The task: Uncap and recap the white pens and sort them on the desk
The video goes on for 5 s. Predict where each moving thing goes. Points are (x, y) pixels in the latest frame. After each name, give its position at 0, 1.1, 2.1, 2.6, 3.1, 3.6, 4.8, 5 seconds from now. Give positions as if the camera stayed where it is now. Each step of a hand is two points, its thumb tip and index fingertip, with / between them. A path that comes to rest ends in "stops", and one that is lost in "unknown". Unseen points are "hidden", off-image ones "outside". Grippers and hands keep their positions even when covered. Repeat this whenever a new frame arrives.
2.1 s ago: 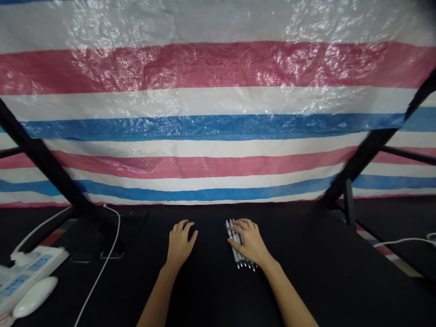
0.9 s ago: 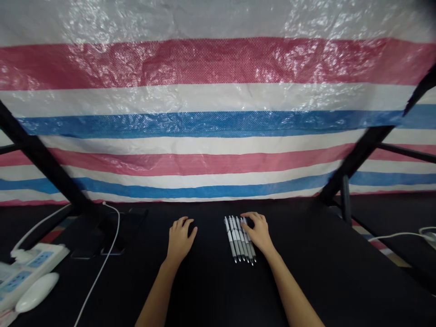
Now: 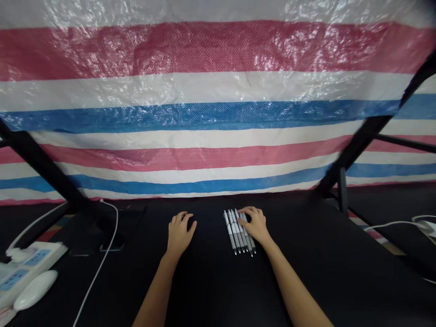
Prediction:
right hand: (240, 218)/(237, 213) (243, 215)/(240, 211) (247, 216)/(244, 212) (247, 215)/(245, 212) (248, 214)/(245, 210) (237, 218)/(236, 218) (229, 226)/(231, 227) (229, 226)/(231, 228)

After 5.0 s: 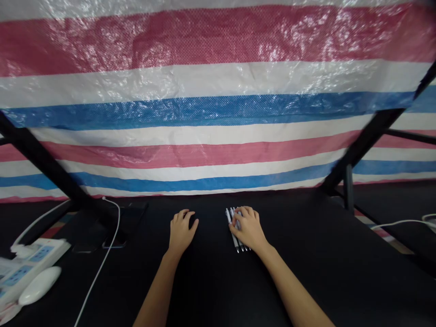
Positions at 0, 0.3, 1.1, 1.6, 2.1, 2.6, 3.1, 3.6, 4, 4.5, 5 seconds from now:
white pen with grey grip: (232, 231) (232, 231) (231, 230) (229, 231) (224, 237) (217, 217) (216, 219) (215, 219) (216, 216) (215, 218) (219, 213)
left hand: (195, 219)/(195, 213) (195, 219)/(195, 213) (195, 219)/(195, 213) (198, 212)/(200, 209) (212, 221)/(211, 211) (196, 210)/(194, 210) (196, 208)/(196, 216) (204, 217)/(204, 214) (204, 219)/(203, 214) (196, 210)/(198, 216) (200, 214)/(199, 211)
right hand: (232, 224)/(234, 226) (231, 224)/(234, 226) (229, 224)/(232, 228) (226, 226)/(228, 229) (221, 236)/(223, 236) (228, 217)/(222, 218) (227, 220)/(224, 218) (228, 218)/(226, 216) (230, 216)/(228, 214) (230, 218)/(227, 216) (232, 215)/(231, 212)

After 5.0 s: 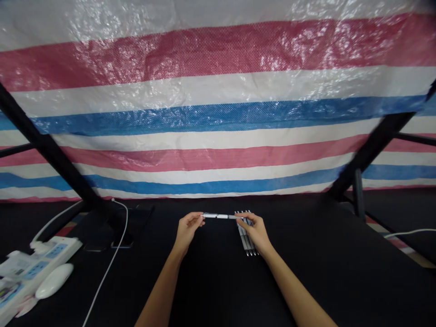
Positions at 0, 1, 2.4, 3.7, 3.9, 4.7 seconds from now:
white pen with grey grip: (223, 216) (222, 216) (221, 218) (214, 216) (215, 218) (218, 217)
left hand: (205, 216)/(204, 214) (203, 214)/(202, 215) (201, 213)/(199, 210) (192, 211)/(189, 209) (193, 211)/(190, 209) (196, 212)/(196, 211)

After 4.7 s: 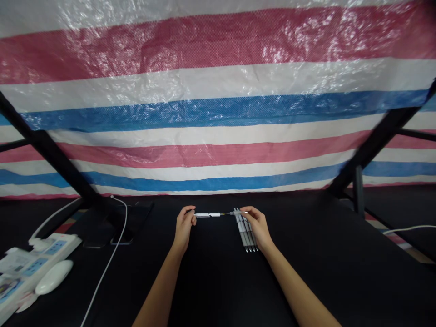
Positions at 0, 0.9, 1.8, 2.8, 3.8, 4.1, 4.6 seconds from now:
left hand: (195, 209)/(195, 208) (203, 212)/(204, 212) (201, 211)/(203, 210) (204, 215)/(205, 210) (203, 214)/(197, 208) stops
right hand: (241, 212)/(240, 211) (237, 214)/(236, 211) (235, 214)/(233, 217) (239, 211)/(241, 229) (229, 223)/(230, 217) (230, 220)/(229, 224) (227, 225)/(228, 222)

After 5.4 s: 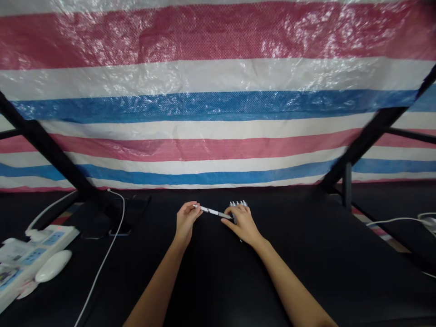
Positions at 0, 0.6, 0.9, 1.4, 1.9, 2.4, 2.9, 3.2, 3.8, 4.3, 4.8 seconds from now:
white pen with grey grip: (215, 213) (214, 213) (214, 214) (212, 217) (205, 222) (199, 227) (195, 226) (191, 221) (185, 228) (189, 223) (190, 222)
left hand: (201, 206)/(197, 203) (201, 206)/(197, 203) (200, 206)/(196, 201) (200, 205)/(196, 200) (196, 204)/(192, 198) (197, 204)/(196, 200) (193, 201)/(193, 199) (186, 201)/(186, 198) (186, 204)/(186, 201) (186, 206)/(184, 199) (191, 203)/(190, 197)
right hand: (222, 218)/(225, 216) (223, 217)/(224, 219) (222, 218)/(223, 219) (219, 223)/(224, 225) (220, 219)/(223, 222) (239, 201)/(236, 210) (245, 198)/(242, 210) stops

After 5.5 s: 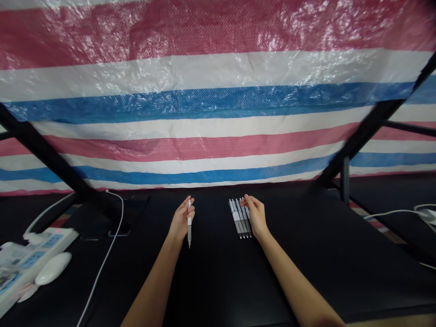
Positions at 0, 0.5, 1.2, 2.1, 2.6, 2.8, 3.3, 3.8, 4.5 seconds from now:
right hand: (246, 194)/(243, 205) (245, 194)/(242, 205) (245, 195)/(242, 206) (245, 194)/(242, 206) (244, 195)/(241, 206) (243, 196)/(240, 207) (230, 214)/(235, 215) (228, 216)/(232, 217) (232, 213)/(236, 212)

